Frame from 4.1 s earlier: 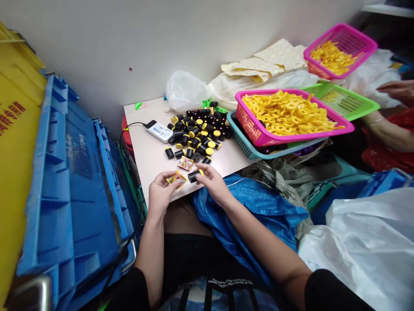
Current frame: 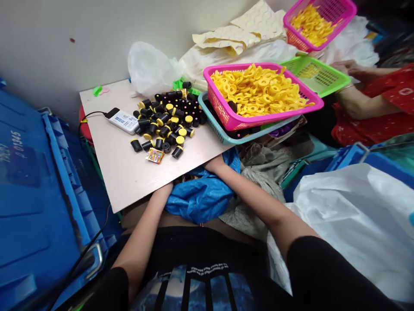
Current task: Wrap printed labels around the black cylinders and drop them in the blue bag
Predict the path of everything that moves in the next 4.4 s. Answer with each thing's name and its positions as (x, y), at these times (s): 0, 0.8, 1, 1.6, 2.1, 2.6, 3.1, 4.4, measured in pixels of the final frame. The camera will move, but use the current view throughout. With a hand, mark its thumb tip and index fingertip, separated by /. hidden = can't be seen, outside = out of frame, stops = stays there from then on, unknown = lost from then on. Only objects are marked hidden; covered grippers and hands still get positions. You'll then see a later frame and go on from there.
blue woven bag: (202, 192) (207, 204) stops
black cylinder with yellow cap: hidden hidden hidden (182, 154) (201, 170) (205, 181) (202, 172) hidden
printed label sleeve: hidden hidden hidden (139, 156) (171, 172) (185, 180) (184, 178) hidden
left hand: (176, 176)/(175, 165) (190, 199)/(191, 186) (159, 163)/(160, 162) (135, 159)/(136, 154) (165, 167)/(164, 166) (183, 176)/(179, 173) (179, 175)/(178, 172) (161, 173)/(162, 166)
right hand: (196, 169)/(200, 160) (198, 183)/(193, 180) (167, 152)/(166, 144) (180, 145)/(179, 145) (200, 161)/(195, 162) (194, 173)/(196, 179) (205, 176)/(203, 164) (183, 157)/(182, 156)

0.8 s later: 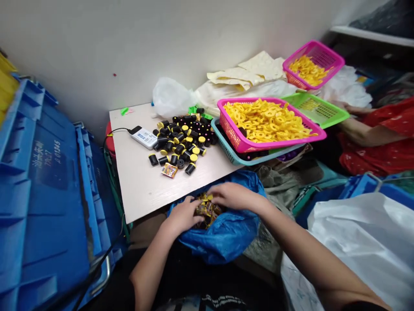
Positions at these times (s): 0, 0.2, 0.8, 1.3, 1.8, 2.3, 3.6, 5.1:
black cylinder with yellow cap: hidden hidden (199, 170) (219, 186) (222, 196) (221, 188) hidden hidden
printed label sleeve: hidden hidden (158, 169) (189, 186) (203, 194) (202, 192) hidden hidden
left hand: (202, 215)/(203, 202) (176, 177)/(176, 176) (155, 171)/(155, 167) (184, 181)/(183, 180) (202, 190)/(197, 187) (198, 189)/(196, 186) (178, 186)/(178, 179) (182, 185)/(186, 184)
right hand: (211, 199)/(206, 196) (184, 167)/(182, 160) (199, 162)/(196, 162) (219, 177)/(213, 178) (212, 188)/(213, 194) (225, 191)/(221, 181) (199, 173)/(197, 172) (207, 176)/(204, 177)

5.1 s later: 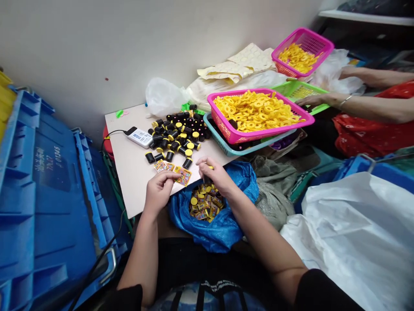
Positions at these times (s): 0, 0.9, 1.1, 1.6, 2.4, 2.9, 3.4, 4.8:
black cylinder with yellow cap: (208, 175) (208, 181) (202, 185) (204, 171) (193, 186) hidden hidden hidden
printed label sleeve: (182, 176) (188, 180) (187, 179) (188, 179) (189, 187) hidden hidden hidden
black cylinder with yellow cap: (188, 162) (188, 162) (188, 162) (188, 162) (188, 162) (186, 165) (192, 163) (193, 175)
printed label sleeve: hidden hidden hidden hidden hidden (158, 167) (160, 166) (183, 179)
left hand: (175, 177)/(179, 176) (188, 179)/(183, 176) (188, 177)/(184, 172) (184, 175)/(183, 173) (204, 193)/(199, 181) (161, 168)/(159, 167) (154, 165)/(153, 165) (183, 180)/(181, 174)
right hand: (197, 167)/(196, 169) (202, 171)/(195, 171) (189, 178)/(190, 183) (207, 176)/(205, 164) (200, 185)/(191, 177) (189, 165)/(183, 163) (190, 165)/(189, 160) (195, 179)/(193, 169)

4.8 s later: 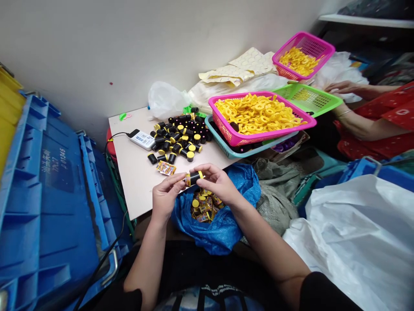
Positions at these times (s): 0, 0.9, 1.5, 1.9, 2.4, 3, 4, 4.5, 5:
black cylinder with yellow cap: hidden hidden (178, 160) (188, 168) (200, 174) (204, 178) (200, 182) (196, 187) (200, 196)
printed label sleeve: hidden hidden (159, 166) (175, 177) (183, 210) (180, 200) (187, 190) (184, 190) (194, 196)
left hand: (185, 182)/(183, 175) (181, 181)/(182, 180) (157, 165)/(156, 163) (172, 175)/(174, 173) (184, 196)/(186, 194) (181, 201)/(179, 192) (187, 189)/(187, 183) (190, 190)/(188, 180) (201, 198)/(201, 189)
right hand: (196, 181)/(194, 170) (188, 161)/(184, 160) (180, 163)/(177, 158) (192, 169)/(191, 162) (203, 175)/(201, 170) (208, 176)/(205, 175) (202, 187)/(198, 176) (197, 197)/(196, 183) (205, 192)/(195, 191)

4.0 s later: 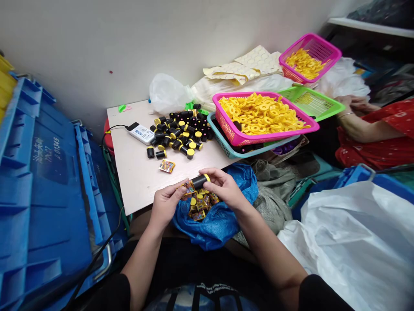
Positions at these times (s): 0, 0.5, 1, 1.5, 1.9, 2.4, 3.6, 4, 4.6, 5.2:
black cylinder with yellow cap: (200, 181) (196, 185) (200, 194) hidden hidden hidden hidden hidden hidden hidden
printed label sleeve: (186, 187) (184, 188) (194, 195) hidden hidden hidden hidden hidden hidden hidden
black cylinder with yellow cap: hidden hidden hidden hidden (196, 153) (207, 157) (202, 173) (201, 176) (205, 172) (199, 185)
printed label sleeve: hidden hidden hidden hidden (164, 165) (160, 161) (189, 166) (187, 171) (190, 180) (193, 186)
left hand: (186, 187)/(186, 180) (190, 188)/(188, 177) (201, 197)/(200, 187) (197, 190)/(199, 182) (163, 164)/(163, 165) (155, 162)/(154, 162) (187, 165)/(183, 161) (185, 166)/(183, 167) (183, 175)/(190, 174) (204, 189)/(202, 176)
right hand: (203, 186)/(199, 174) (197, 196)/(196, 181) (205, 191)/(194, 189) (192, 155)/(195, 151) (191, 154)/(194, 149) (207, 155)/(211, 152) (187, 171)/(187, 174) (189, 175)/(195, 177) (207, 175)/(203, 163) (204, 179)/(193, 173)

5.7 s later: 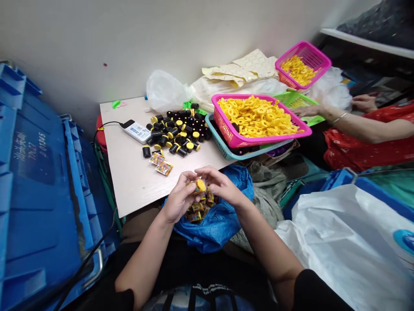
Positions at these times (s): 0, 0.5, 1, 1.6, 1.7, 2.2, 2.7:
black cylinder with yellow cap: (199, 186) (198, 194) hidden hidden hidden hidden hidden
printed label sleeve: (195, 187) (195, 197) hidden hidden hidden hidden hidden
black cylinder with yellow cap: hidden hidden hidden (195, 161) (203, 163) (192, 170) (189, 172)
printed label sleeve: (164, 168) (164, 168) (164, 168) (167, 166) (177, 172) (162, 167) (166, 167)
left hand: (198, 183)/(196, 179) (185, 182)/(185, 178) (158, 161)/(152, 166) (163, 164)/(159, 161) (168, 168)/(164, 167) (151, 162)/(152, 160) (164, 167)/(164, 168)
right hand: (206, 189)/(196, 174) (198, 197)/(194, 186) (180, 154)/(179, 150) (196, 163)/(198, 154) (203, 164)/(200, 153) (195, 171)/(189, 165) (176, 163)/(175, 162)

